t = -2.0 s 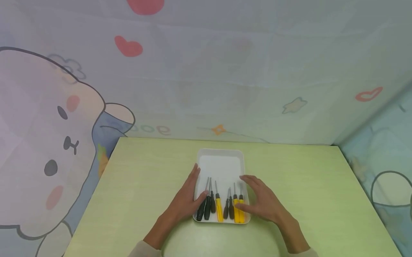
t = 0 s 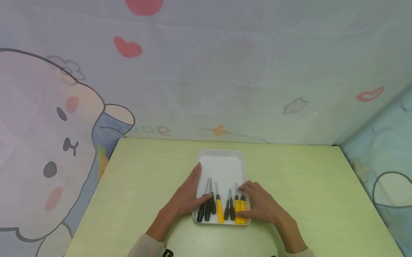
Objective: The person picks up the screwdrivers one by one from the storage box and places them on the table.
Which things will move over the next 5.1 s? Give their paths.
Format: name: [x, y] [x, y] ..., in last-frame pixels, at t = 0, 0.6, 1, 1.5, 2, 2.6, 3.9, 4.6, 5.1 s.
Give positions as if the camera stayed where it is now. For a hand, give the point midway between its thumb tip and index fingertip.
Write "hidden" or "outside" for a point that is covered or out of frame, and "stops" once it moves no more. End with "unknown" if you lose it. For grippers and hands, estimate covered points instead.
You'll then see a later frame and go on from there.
yellow-handled screwdriver: [243, 207] [243, 207] [243, 207] [243, 207] [243, 207] [241, 201] [236, 197] stops

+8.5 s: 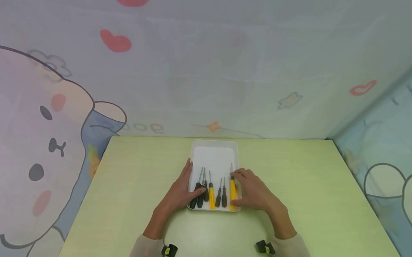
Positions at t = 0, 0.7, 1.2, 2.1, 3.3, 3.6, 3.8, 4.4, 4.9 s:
yellow-handled screwdriver: [233, 188] [234, 185] [238, 183] [241, 181] [249, 178] [250, 178] [250, 178] [249, 179] [247, 181]
right hand: [228, 185] [229, 183] [233, 181] [235, 179] [243, 176] [245, 176] [245, 176] [243, 177] [242, 178]

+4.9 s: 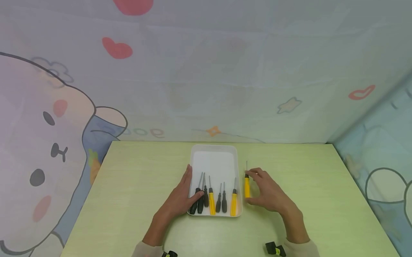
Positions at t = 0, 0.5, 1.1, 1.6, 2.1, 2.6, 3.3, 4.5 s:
yellow-handled screwdriver: [247, 185] [246, 187] [244, 191] stops
right hand: [242, 182] [241, 185] [239, 189] [237, 190] [237, 190] [240, 181] [235, 174] [228, 185]

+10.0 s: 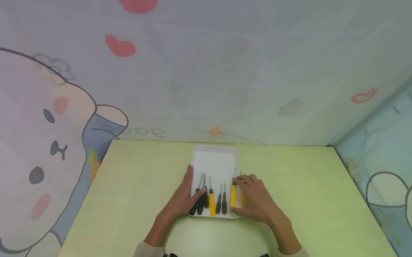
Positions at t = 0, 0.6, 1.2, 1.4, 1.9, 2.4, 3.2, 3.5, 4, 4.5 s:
yellow-handled screwdriver: [234, 193] [235, 192] [241, 190] [243, 189] [246, 188] [247, 188] [251, 187] stops
right hand: [229, 191] [231, 189] [237, 187] [238, 187] [241, 186] [242, 185] [246, 184] stops

